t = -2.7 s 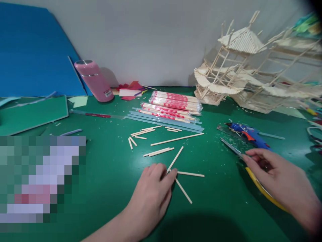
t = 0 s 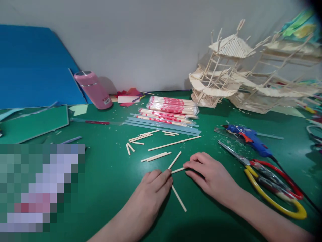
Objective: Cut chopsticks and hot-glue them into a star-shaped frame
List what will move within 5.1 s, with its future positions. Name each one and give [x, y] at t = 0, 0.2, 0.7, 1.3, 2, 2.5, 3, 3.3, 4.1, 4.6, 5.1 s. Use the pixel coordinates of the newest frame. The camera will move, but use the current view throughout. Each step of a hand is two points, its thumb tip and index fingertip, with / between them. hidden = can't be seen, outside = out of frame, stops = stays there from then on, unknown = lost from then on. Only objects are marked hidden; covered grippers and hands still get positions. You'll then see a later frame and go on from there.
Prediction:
long wooden chopstick piece: [169, 169] [169, 170] [169, 169] [168, 169] [168, 169] [167, 170] [168, 171] [168, 169] [163, 178] [166, 179] [166, 179]
medium wooden chopstick piece: [178, 196] [178, 196] [178, 196] [178, 196] [178, 196] [178, 196] [178, 196] [178, 196] [178, 196] [177, 199] [174, 188]
blue hot glue gun: [248, 136] [248, 136] [248, 136] [248, 136] [248, 136] [256, 133] [249, 141] [242, 148] [213, 171] [211, 173] [214, 174]
left hand: [166, 190]/[176, 181] [168, 189]/[176, 181] [168, 189]/[177, 181] [166, 191]/[176, 180] [163, 190]/[176, 180] [166, 192]/[176, 181] [166, 193]/[175, 180] [164, 191]/[175, 178] [158, 186]/[158, 192] [159, 187]/[161, 190] [184, 222]/[189, 201]
right hand: [191, 171]/[185, 170] [188, 171]/[183, 174] [187, 173]/[183, 176] [189, 172]/[183, 172] [266, 151]/[274, 148] [262, 144]/[263, 146] unknown

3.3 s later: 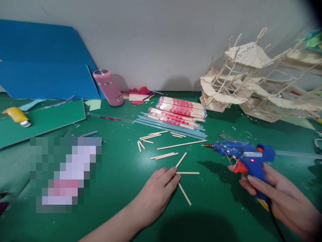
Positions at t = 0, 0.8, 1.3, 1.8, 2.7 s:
long wooden chopstick piece: [176, 168] [171, 175] [173, 176] stops
medium wooden chopstick piece: [184, 192] [184, 192] [182, 194] [179, 184] [177, 196]
blue hot glue gun: [248, 158] [216, 174] [214, 176] [217, 177] [218, 179]
left hand: [172, 187]/[181, 176] [166, 181]/[166, 186] [168, 183]/[168, 185] [188, 214]/[192, 197] [169, 180]/[171, 177]
right hand: [249, 176]/[244, 172] [222, 197]/[226, 202] [222, 199]/[226, 205] [222, 199]/[217, 188] [224, 200]/[220, 193]

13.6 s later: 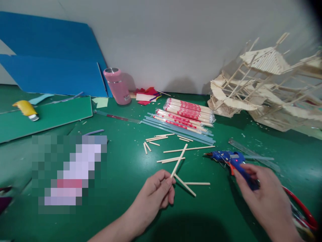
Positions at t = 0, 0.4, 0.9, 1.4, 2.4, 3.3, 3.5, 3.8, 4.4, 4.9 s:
long wooden chopstick piece: [173, 175] [173, 174] [174, 168] [175, 173] [175, 176] stops
medium wooden chopstick piece: [185, 186] [185, 185] [184, 173] [184, 181] [186, 184] [185, 186] stops
short wooden chopstick piece: [198, 184] [198, 177] [202, 170] [195, 179] [199, 187] [198, 188] [197, 188] [197, 187] stops
left hand: [175, 177]/[174, 186] [174, 176]/[176, 185] [176, 170]/[177, 178] [176, 175]/[176, 186] [176, 178]/[176, 190] stops
right hand: [233, 175]/[236, 168] [205, 178]/[204, 181] [206, 172]/[204, 175] [189, 185]/[187, 180] [191, 188]/[193, 198] stops

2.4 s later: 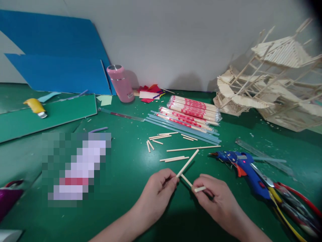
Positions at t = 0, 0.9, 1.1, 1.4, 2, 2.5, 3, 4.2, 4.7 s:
medium wooden chopstick piece: [190, 184] [189, 186] [189, 186] [189, 186] [190, 187] [190, 187] [190, 190] [189, 190] [187, 190]
short wooden chopstick piece: [204, 188] [202, 189] [201, 189] [202, 189] [204, 189] [204, 189] [202, 195] [197, 194] [194, 190]
left hand: [180, 178]/[180, 190] [180, 178]/[180, 190] [180, 178]/[178, 190] [181, 178]/[179, 190] [180, 178]/[179, 190] [180, 178]/[180, 190] [176, 183]/[181, 187] stops
right hand: [195, 189]/[197, 199] [195, 190]/[195, 200] [193, 189]/[194, 200] [194, 190]/[194, 200] [195, 191]/[196, 201] [194, 190]/[195, 200] [195, 195]/[194, 200] [193, 195]/[193, 199] [189, 193]/[192, 197]

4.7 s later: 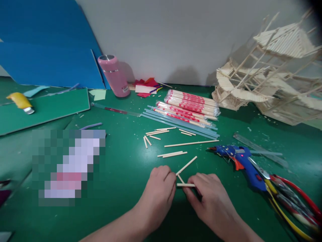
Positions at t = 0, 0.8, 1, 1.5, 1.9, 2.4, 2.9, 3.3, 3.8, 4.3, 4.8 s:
medium wooden chopstick piece: [185, 185] [189, 191] [189, 191] [189, 191] [189, 190] [183, 185] [182, 186] [182, 186] [184, 195] stops
short wooden chopstick piece: [192, 185] [192, 175] [191, 175] [192, 175] [194, 175] [194, 175] [194, 175] [194, 175] [191, 175] stops
right hand: [186, 188]/[190, 191] [198, 180]/[190, 174] [197, 180]/[190, 175] [197, 178]/[190, 170] [191, 193]/[196, 198] [188, 188]/[189, 194] [185, 186]/[187, 194] [184, 186]/[186, 194] [194, 175]/[190, 176] stops

